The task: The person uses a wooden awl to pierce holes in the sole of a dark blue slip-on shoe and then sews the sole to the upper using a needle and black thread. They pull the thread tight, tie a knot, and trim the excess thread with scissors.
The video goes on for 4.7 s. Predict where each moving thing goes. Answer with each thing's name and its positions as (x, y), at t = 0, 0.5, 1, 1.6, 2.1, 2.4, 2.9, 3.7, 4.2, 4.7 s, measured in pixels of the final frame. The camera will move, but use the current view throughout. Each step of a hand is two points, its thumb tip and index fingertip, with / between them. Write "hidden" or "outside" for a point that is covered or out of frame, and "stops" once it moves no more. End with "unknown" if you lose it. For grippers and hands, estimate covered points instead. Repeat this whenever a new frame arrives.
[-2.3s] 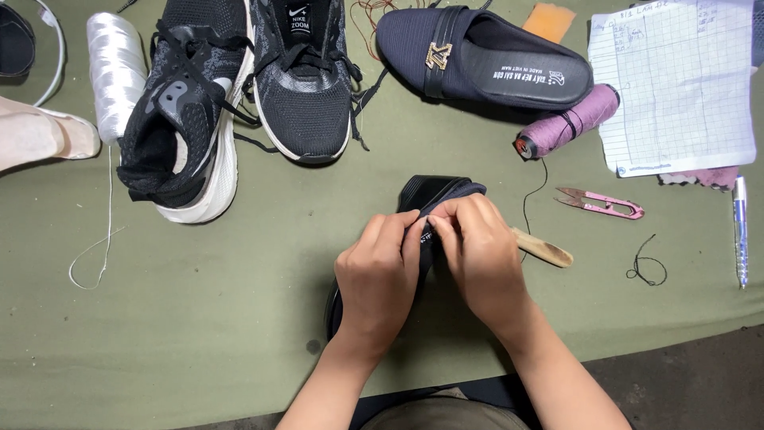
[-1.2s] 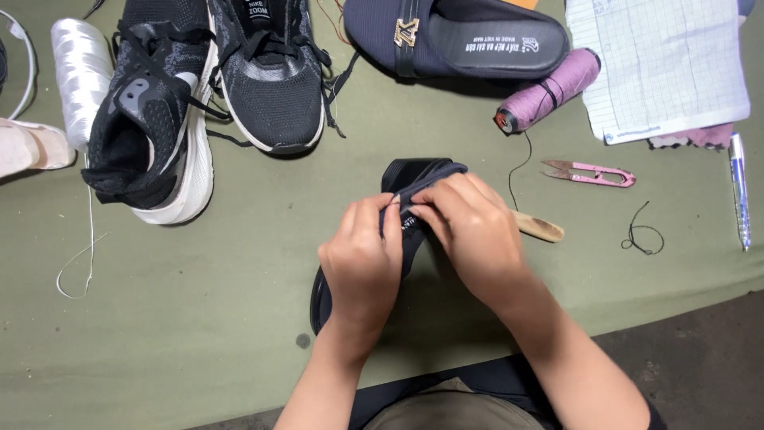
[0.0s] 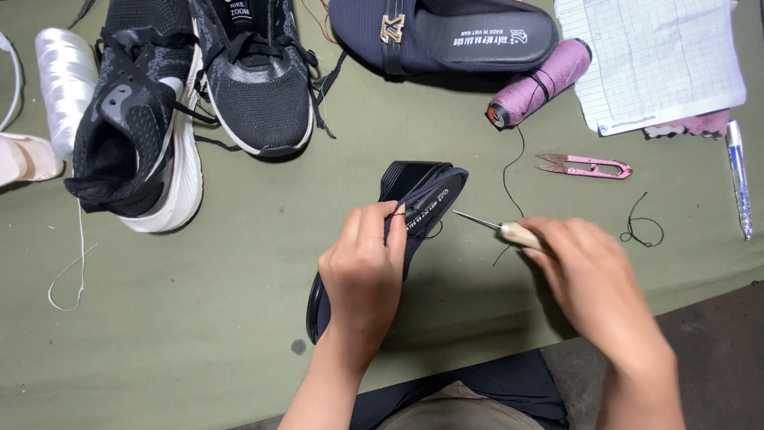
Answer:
dark blue slip-on shoe: (408, 239) (412, 238) (411, 235) (402, 239) (402, 240) (403, 240) (403, 240) (373, 230) (363, 229) (389, 239)
awl with wooden handle: (518, 235) (492, 226) (491, 225) (484, 224) (482, 229) (484, 233) (476, 234) (431, 221) (426, 217) (526, 217)
length of black sewing thread: (415, 222) (417, 221) (415, 220) (409, 218) (410, 220) (410, 220) (409, 216) (370, 201) (361, 195) (397, 210)
left hand: (392, 211)/(390, 213) (396, 210)/(393, 215) (396, 210)/(391, 216) (384, 205)/(379, 211) (386, 209)/(383, 213) (388, 208)/(385, 211) (386, 207)/(383, 212) (351, 189)/(349, 188) (341, 189)/(339, 187) (367, 201)/(368, 203)
right hand: (526, 253)/(522, 230) (497, 237)/(491, 213) (499, 236)/(493, 214) (491, 233)/(486, 214) (489, 239)/(486, 217) (491, 243)/(489, 221) (482, 244)/(478, 229) (411, 219)/(427, 219) (406, 212)/(422, 215) (508, 214)/(526, 213)

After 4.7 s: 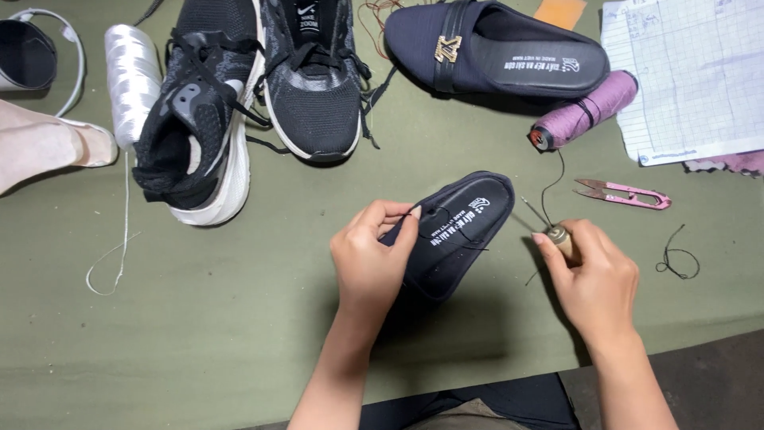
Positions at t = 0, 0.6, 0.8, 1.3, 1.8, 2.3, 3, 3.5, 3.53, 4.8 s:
length of black sewing thread: (439, 223) (438, 229) (451, 224) (415, 218) (407, 213) (450, 225) stops
left hand: (411, 212)/(411, 214) (424, 223)/(428, 227) (441, 226)/(437, 232) (404, 209)/(400, 202) (369, 197)/(369, 183) (432, 223)/(429, 224) (428, 216)/(438, 204) (435, 225)/(429, 224) stops
right hand: (542, 237)/(560, 237) (445, 231)/(459, 219) (459, 223)/(460, 223) (464, 233)/(467, 232) (463, 231)/(466, 231) (466, 226)/(467, 226) (462, 228)/(464, 227) (455, 232)/(456, 232) (455, 232)/(456, 231) (461, 232)/(464, 226)

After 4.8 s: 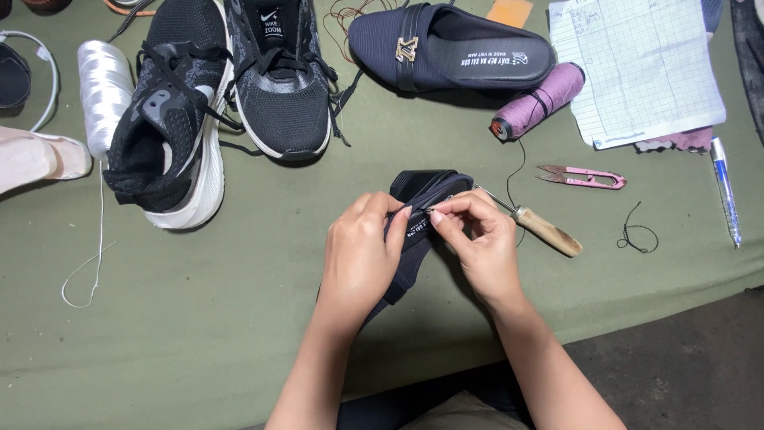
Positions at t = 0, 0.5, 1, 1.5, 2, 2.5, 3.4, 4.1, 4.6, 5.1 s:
right hand: (432, 217)/(435, 212) (435, 223)/(434, 221) (443, 206)/(432, 214) (436, 209)/(424, 217) (440, 208)/(428, 211) (436, 210)/(425, 214) (435, 218)/(431, 221) (430, 216)/(429, 210) (434, 219)/(429, 215) (433, 222)/(438, 226)

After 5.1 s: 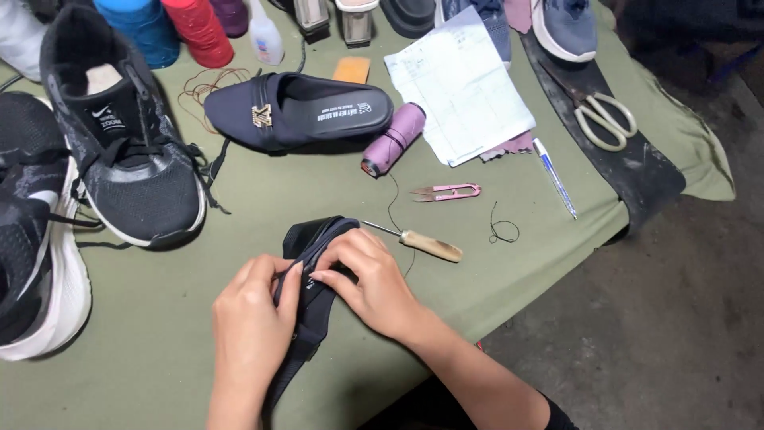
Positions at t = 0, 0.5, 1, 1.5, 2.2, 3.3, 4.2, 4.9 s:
dark blue slip-on shoe: (308, 306) (302, 307) (305, 303) (304, 306) (304, 302) (305, 311) (295, 314) (292, 313)
awl with wooden handle: (423, 242) (423, 242) (423, 242) (423, 242) (423, 242) (423, 242) (418, 248) (375, 263)
length of black sewing thread: hidden hidden hidden hidden hidden (315, 274) (318, 289) (313, 290)
left hand: (295, 271)/(289, 278) (297, 270)/(290, 277) (295, 270)/(290, 277) (292, 270)/(287, 279) (288, 269)/(283, 278) (304, 279)/(298, 266) (288, 276)/(282, 264) (286, 271)/(283, 273)
right hand: (315, 271)/(323, 272) (317, 269)/(321, 274) (314, 272)/(338, 260) (308, 269)/(348, 260) (321, 268)/(343, 263) (330, 277)/(336, 246) (411, 255)/(415, 241) (378, 266)/(365, 251)

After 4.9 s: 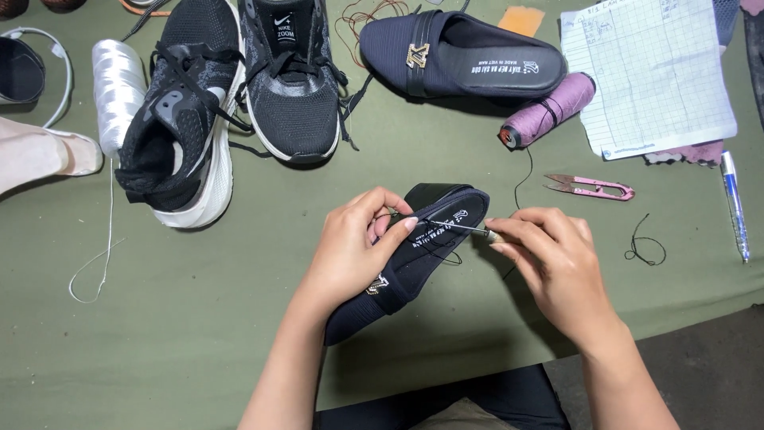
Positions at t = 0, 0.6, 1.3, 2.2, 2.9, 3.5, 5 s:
dark blue slip-on shoe: (403, 263) (403, 261) (405, 262) (414, 254) (428, 252) (426, 251) (418, 250)
awl with wooden handle: (501, 240) (489, 238) (481, 239) (475, 245) (489, 265) (491, 272) (482, 242)
length of black sewing thread: (430, 247) (430, 246) (429, 248) (433, 256) (447, 261) (441, 257) (432, 254)
left hand: (408, 220)/(405, 221) (410, 218)/(406, 221) (405, 216)/(404, 221) (408, 251)/(396, 248) (426, 249)/(419, 255) (413, 241)/(409, 245) (408, 238)/(404, 244)
right hand: (499, 244)/(491, 224) (485, 244)/(477, 226) (480, 247)/(469, 227) (473, 250)/(461, 235) (475, 269)/(473, 249) (476, 276)/(473, 258) (479, 245)/(470, 230)

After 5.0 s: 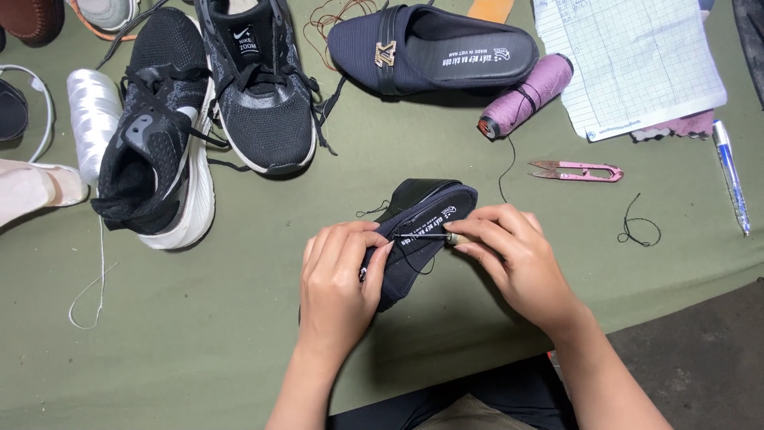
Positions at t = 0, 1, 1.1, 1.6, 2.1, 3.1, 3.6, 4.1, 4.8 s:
dark blue slip-on shoe: (398, 253) (398, 252) (398, 252) (398, 252) (399, 252) (404, 248) (392, 264) (380, 258) (376, 265)
awl with wooden handle: (461, 240) (457, 236) (456, 237) (467, 254) (471, 258) (565, 221) (573, 223) stops
length of black sewing thread: (409, 257) (410, 256) (410, 256) (414, 252) (415, 253) (380, 213) (394, 220) (362, 194) (347, 219)
left hand: (386, 242)/(383, 248) (384, 241)/(381, 247) (383, 241)/(381, 247) (384, 241)/(381, 247) (384, 242)/(383, 246) (409, 263)/(396, 253) (401, 229)/(392, 230) (329, 179)/(338, 186) (307, 239)/(319, 244)
right hand: (461, 242)/(450, 227) (455, 238)/(445, 224) (455, 239)/(445, 225) (456, 256)/(452, 236) (461, 259)/(460, 243) (552, 217)/(561, 199) (454, 245)/(442, 257) (445, 182)/(435, 205) (397, 187)/(387, 210)

